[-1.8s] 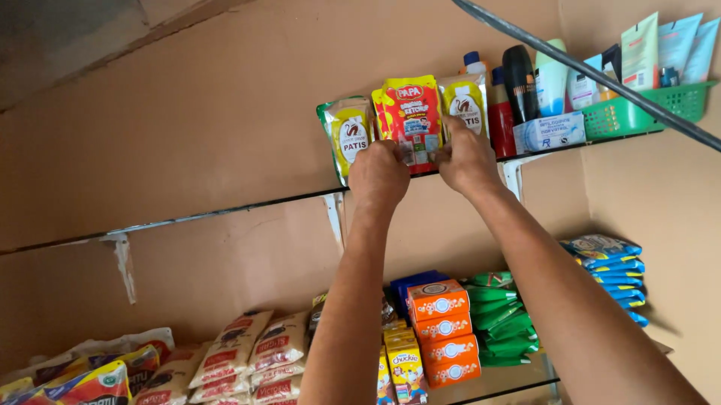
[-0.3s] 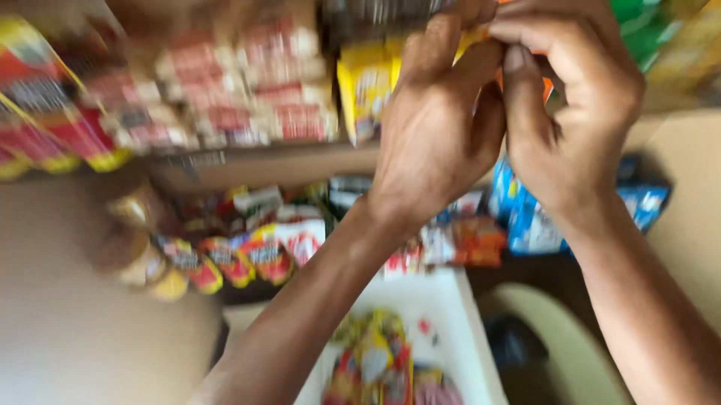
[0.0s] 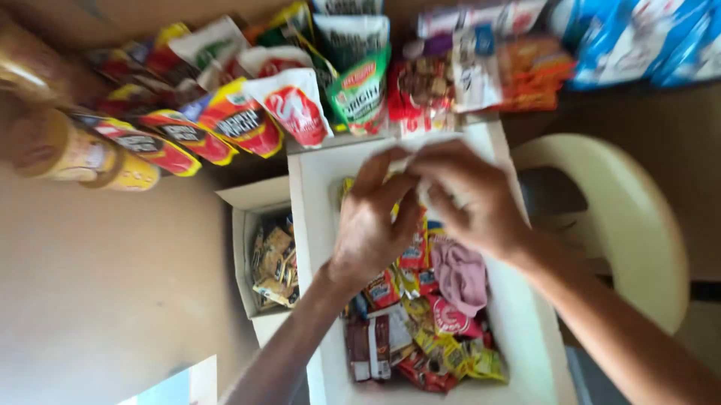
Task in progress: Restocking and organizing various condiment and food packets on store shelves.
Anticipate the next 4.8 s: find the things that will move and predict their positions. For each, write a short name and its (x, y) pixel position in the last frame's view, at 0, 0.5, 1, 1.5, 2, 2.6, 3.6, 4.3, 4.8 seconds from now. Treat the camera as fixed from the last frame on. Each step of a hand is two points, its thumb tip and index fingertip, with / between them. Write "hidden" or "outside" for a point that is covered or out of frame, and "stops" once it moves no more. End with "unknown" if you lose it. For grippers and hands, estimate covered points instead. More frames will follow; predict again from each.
large Papa banana ketchup pouch: hidden hidden hidden (379, 264) (383, 277) (389, 298) (401, 306) (385, 333) (367, 287)
pink cloth: (460, 273) (452, 260) (458, 312) (450, 312) (452, 366) (426, 305) (423, 270) (371, 313) (383, 311)
yellow Krem-Top creamer sachet: hidden (385, 206) (395, 219) stops
left hand: (414, 197)/(421, 176) (396, 241)/(382, 202) (385, 251)/(369, 222) (385, 272)/(372, 256) (418, 267)/(419, 246) (392, 297)/(416, 291) (346, 330)/(329, 281) (403, 336)/(396, 290) (350, 287)/(368, 270)
right hand: (429, 187)/(417, 170) (444, 303)/(443, 257) (460, 325)/(455, 310) (454, 319)/(453, 302) (462, 383)/(450, 358) (427, 307)/(420, 289) (410, 291)/(409, 264) (381, 292)/(371, 269) (393, 330)/(390, 294)

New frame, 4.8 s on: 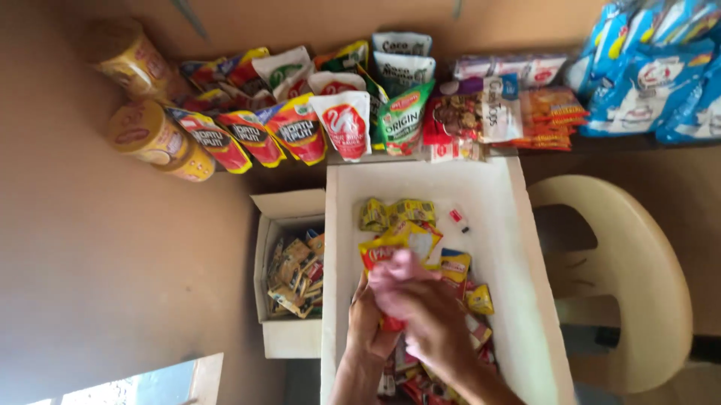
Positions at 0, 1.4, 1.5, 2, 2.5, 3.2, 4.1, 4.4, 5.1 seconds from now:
large Papa banana ketchup pouch: (384, 276) (479, 97) hidden hidden hidden hidden hidden hidden hidden
pink cloth: (403, 287) hidden hidden hidden hidden hidden hidden (438, 276) (441, 292)
right hand: (410, 306)/(409, 276) (524, 135)/(577, 66) unknown

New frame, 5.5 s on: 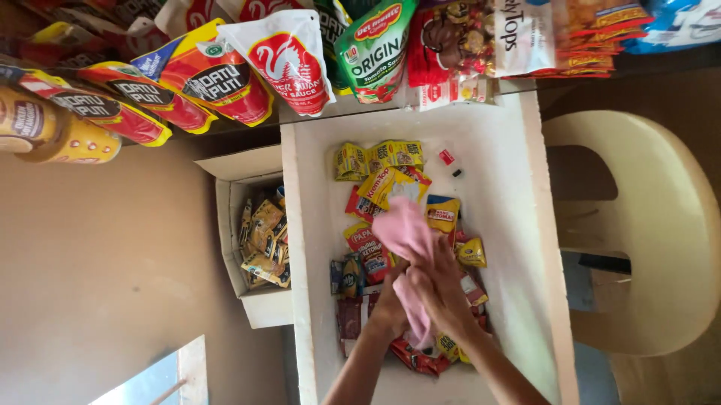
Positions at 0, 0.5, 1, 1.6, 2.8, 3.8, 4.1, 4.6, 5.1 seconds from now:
Mang Tomas sauce pouch: hidden hidden hidden (430, 274) hidden (417, 346) (426, 342) (430, 267) hidden
pink cloth: (408, 256) (422, 258) (423, 261) (451, 295) (426, 248) (436, 262) (461, 255) stops
left hand: (415, 276)/(433, 275) (413, 294)/(425, 292) (418, 303)/(425, 301) (398, 277)/(402, 252) (406, 308)/(408, 299) (419, 341)/(420, 326) (411, 350)/(426, 326) (423, 349)/(370, 258) unknown
right hand: (416, 274)/(410, 254) (435, 280)/(431, 266) (454, 267)/(450, 259) (462, 290)/(449, 292) (433, 263)/(439, 225) (428, 300)/(436, 284) (464, 336)/(440, 291) (495, 283)/(493, 240) unknown

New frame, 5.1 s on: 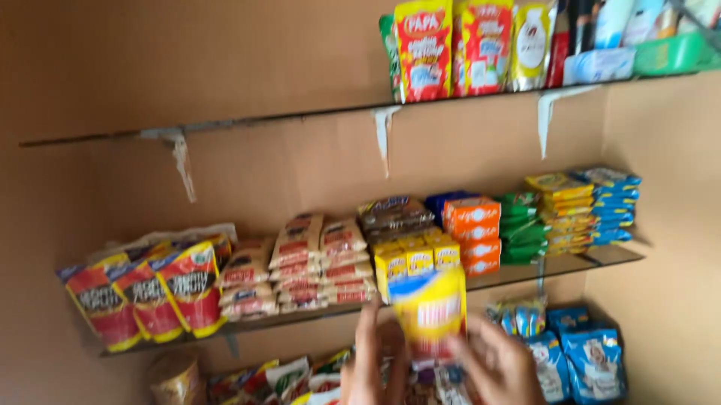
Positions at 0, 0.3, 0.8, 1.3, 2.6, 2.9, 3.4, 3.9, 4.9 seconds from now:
Mang Tomas sauce pouch: (430, 313) (451, 144) (418, 73) (428, 75) hidden hidden hidden hidden hidden
right hand: (454, 349)/(448, 326) (454, 173)/(457, 151) (444, 98)/(448, 78) (447, 99)/(450, 80) (440, 124)/(448, 130) (438, 260)/(426, 251) outside outside outside

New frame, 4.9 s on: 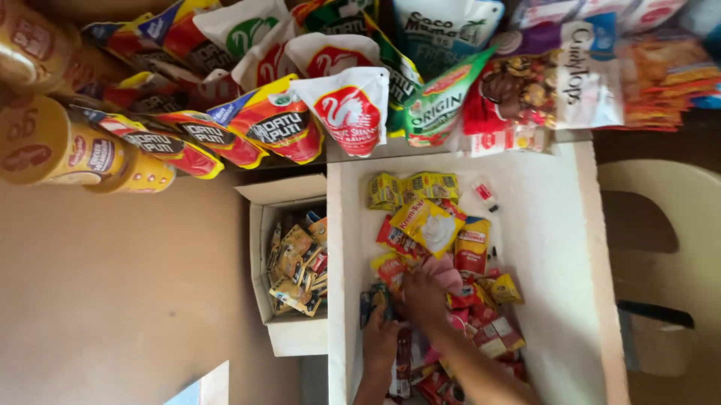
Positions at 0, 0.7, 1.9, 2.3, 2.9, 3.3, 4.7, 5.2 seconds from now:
small Papa banana ketchup pouch: (392, 273) hidden (357, 306) (428, 285) (603, 143) (619, 90) hidden (620, 71)
pink cloth: (442, 277) (408, 338) (441, 382) (431, 365) hidden hidden (439, 301) (488, 326)
left hand: (396, 322)/(387, 304) (412, 337)/(438, 335) (315, 300)/(359, 278) (385, 305)/(400, 276) (579, 169)/(564, 85) (569, 106)/(594, 56) (395, 341)/(392, 327) (412, 362)/(398, 336)
right hand: (402, 294)/(413, 267) (430, 339)/(426, 315) (433, 368)/(437, 332) (482, 342)/(489, 296) (697, 161)/(694, 144) (717, 85)/outside (454, 333)/(453, 308) (506, 325)/(491, 313)

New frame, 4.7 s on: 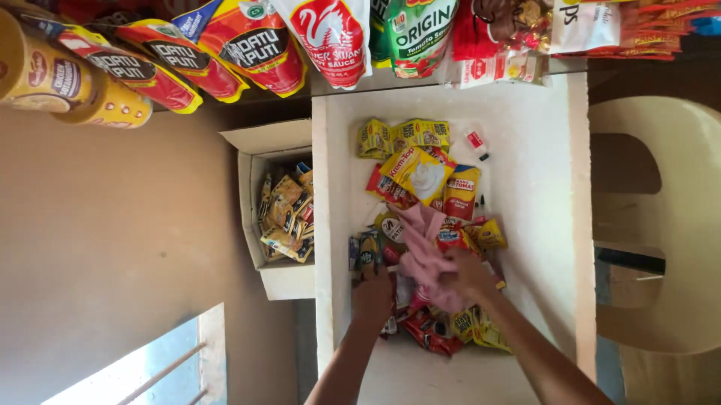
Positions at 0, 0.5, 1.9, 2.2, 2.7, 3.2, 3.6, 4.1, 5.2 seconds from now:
dark red instant noodle packet: (389, 309) (376, 313) (387, 318) (422, 350) (413, 281) (407, 232) hidden hidden hidden
pink cloth: (426, 256) (470, 273) (454, 367) (502, 342) hidden hidden hidden hidden hidden
left hand: (383, 294)/(380, 281) (396, 305)/(383, 283) (356, 270)/(373, 238) unknown
right hand: (439, 285)/(439, 262) (486, 269)/(472, 260) (423, 370)/(449, 311) (470, 325)/(480, 290) unknown

